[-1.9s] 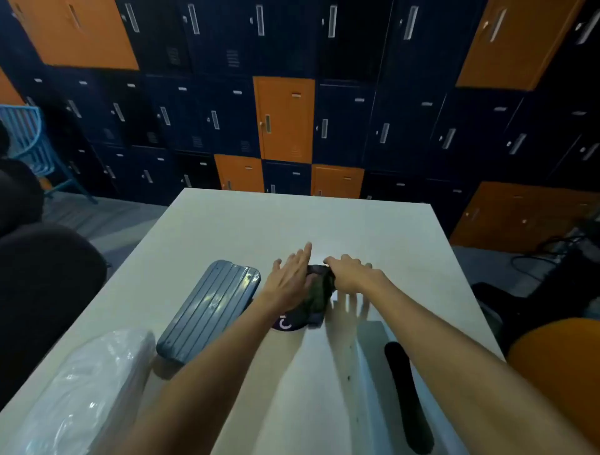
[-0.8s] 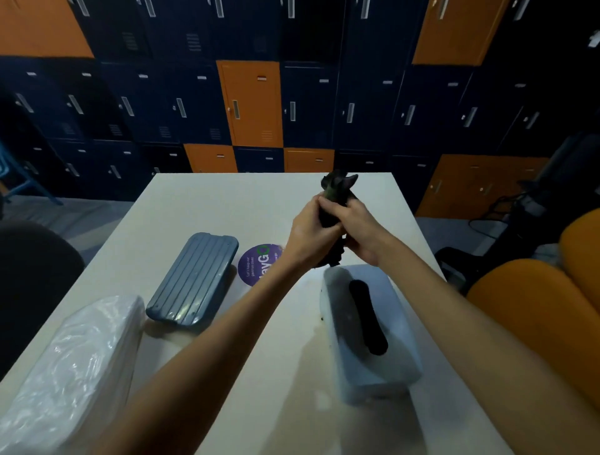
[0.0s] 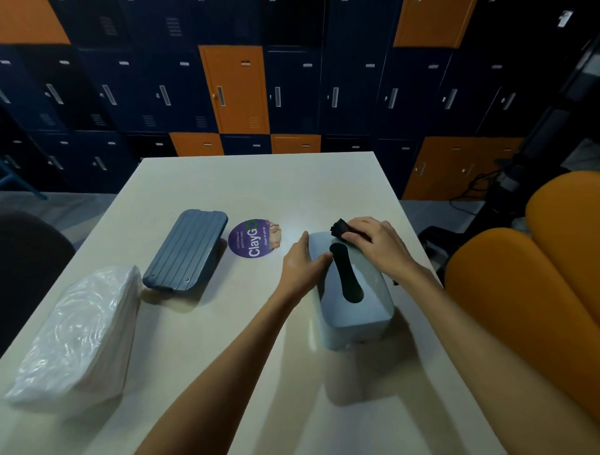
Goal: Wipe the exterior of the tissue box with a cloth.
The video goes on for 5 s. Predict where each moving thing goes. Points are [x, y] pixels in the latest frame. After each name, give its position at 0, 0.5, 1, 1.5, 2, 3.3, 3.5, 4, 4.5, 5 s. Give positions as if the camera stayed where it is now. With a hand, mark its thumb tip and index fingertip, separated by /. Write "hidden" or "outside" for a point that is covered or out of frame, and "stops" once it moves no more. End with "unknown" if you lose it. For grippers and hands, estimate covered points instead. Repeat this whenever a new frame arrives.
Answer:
dark camouflage cloth: [349, 232] [356, 235] [361, 245] [350, 240] [352, 239] [357, 245] [371, 303] [361, 264] [359, 285] [349, 259]
left hand: [333, 250]/[322, 242] [329, 251]/[304, 230] [327, 250]/[305, 231] [324, 252]/[307, 232] stops
right hand: [344, 231]/[341, 228] [350, 245]/[345, 238] [353, 260]/[347, 247] [336, 247]/[335, 231] [348, 244]/[344, 232] [345, 258]/[339, 245] [367, 335]/[354, 309] [337, 273]/[338, 253] [346, 290]/[347, 256] [338, 266]/[352, 235]

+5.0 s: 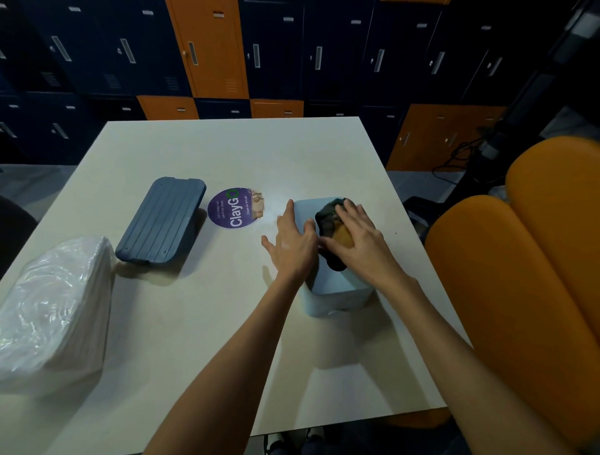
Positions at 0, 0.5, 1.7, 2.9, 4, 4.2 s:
dark camouflage cloth: [335, 226] [333, 214] [295, 178] [321, 193] [304, 255] [311, 223]
left hand: [305, 218]/[288, 200] [305, 218]/[289, 198] [307, 183]/[298, 170] [311, 194]/[309, 200] [303, 254]/[313, 240] [311, 221]/[314, 209]
right hand: [324, 233]/[338, 202] [328, 215]/[334, 195] [335, 190]/[329, 181] [334, 209]/[328, 208] [335, 205]/[334, 190] [341, 217]/[334, 191]

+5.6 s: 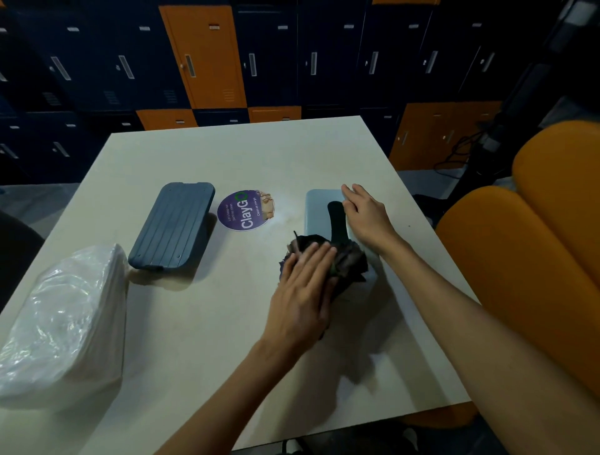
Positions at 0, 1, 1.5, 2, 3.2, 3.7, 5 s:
dark camouflage cloth: [328, 264] [322, 244] [340, 180] [348, 191] [378, 227] [290, 217] [283, 229]
light blue tissue box: [336, 239] [343, 244] [344, 252] [343, 249] [342, 248] [339, 249] [342, 243]
left hand: [334, 276]/[332, 248] [346, 241]/[338, 222] [334, 142]/[349, 158] [321, 211]/[316, 196] [320, 204]/[316, 194] [288, 196]/[305, 199] [275, 225]/[277, 198]
right hand: [347, 198]/[345, 184] [355, 196]/[348, 183] [339, 150]/[336, 133] [340, 203]/[346, 190] [387, 227]/[374, 213] [338, 155]/[337, 155] [328, 190]/[339, 189]

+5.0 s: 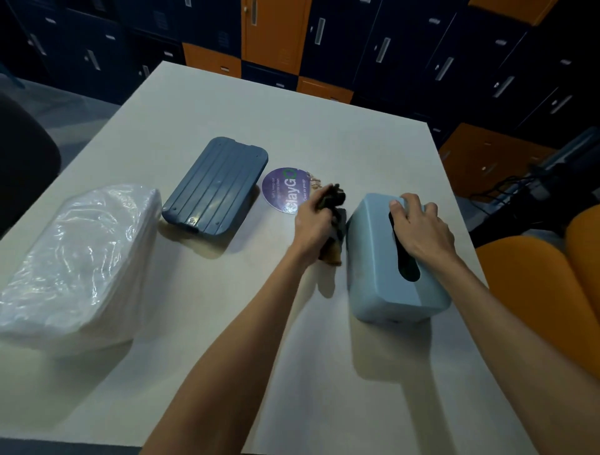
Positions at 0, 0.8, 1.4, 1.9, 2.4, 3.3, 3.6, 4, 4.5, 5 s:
dark camouflage cloth: [332, 225] [350, 247] [356, 254] [354, 250] [353, 245] [344, 279] [339, 240] [364, 274] [371, 265] [366, 291]
left hand: [325, 219]/[334, 190] [344, 219]/[350, 207] [351, 229]/[358, 216] [349, 221]/[355, 211] [343, 217]/[358, 215] [337, 254]/[346, 267] [335, 204]/[353, 219] [361, 239]/[366, 228] [362, 244]/[363, 223] [362, 264]/[359, 243]

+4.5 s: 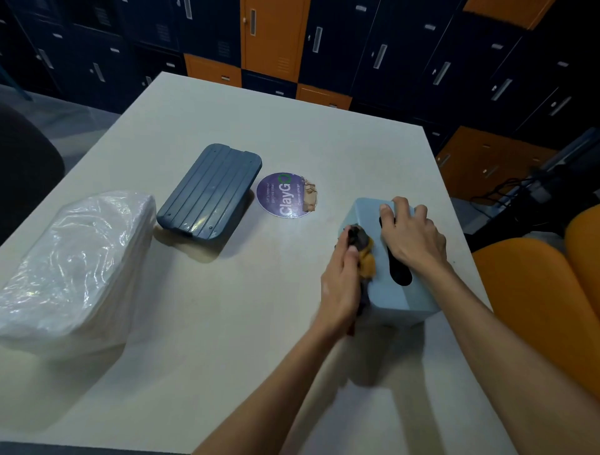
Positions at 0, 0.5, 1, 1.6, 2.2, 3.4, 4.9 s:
dark camouflage cloth: [363, 267] [357, 294] [310, 271] [355, 284] [320, 301] [336, 259] [339, 262]
light blue tissue box: [391, 262] [389, 260] [384, 266] [387, 262] [386, 259] [397, 248] [395, 247]
left hand: [353, 246]/[354, 226] [353, 266]/[351, 246] [305, 229]/[320, 240] [350, 264]/[357, 253] [315, 271]/[331, 277] [337, 231]/[336, 216] [333, 233]/[333, 221]
right hand: [387, 205]/[396, 205] [391, 203]/[403, 203] [370, 210]/[360, 193] [381, 200]/[371, 186] [387, 198]/[384, 184] [416, 208]/[433, 209] [420, 209]/[437, 211]

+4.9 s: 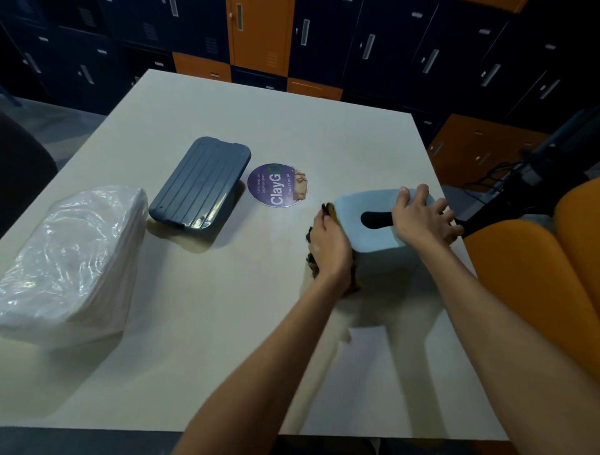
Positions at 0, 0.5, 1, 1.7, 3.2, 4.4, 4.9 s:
dark camouflage cloth: [330, 246] [333, 210] [333, 211] [322, 224] [271, 260] [322, 222] [329, 224]
left hand: [323, 217]/[323, 207] [338, 202]/[341, 187] [350, 220]/[357, 210] [325, 208]/[306, 195] [253, 228]/[271, 235] [318, 208]/[317, 197] [329, 211]/[316, 198]
right hand: [407, 191]/[424, 193] [404, 191]/[420, 192] [405, 191]/[422, 190] [405, 191]/[421, 190] [371, 198]/[388, 183] [375, 194]/[383, 179] [376, 192]/[386, 178]

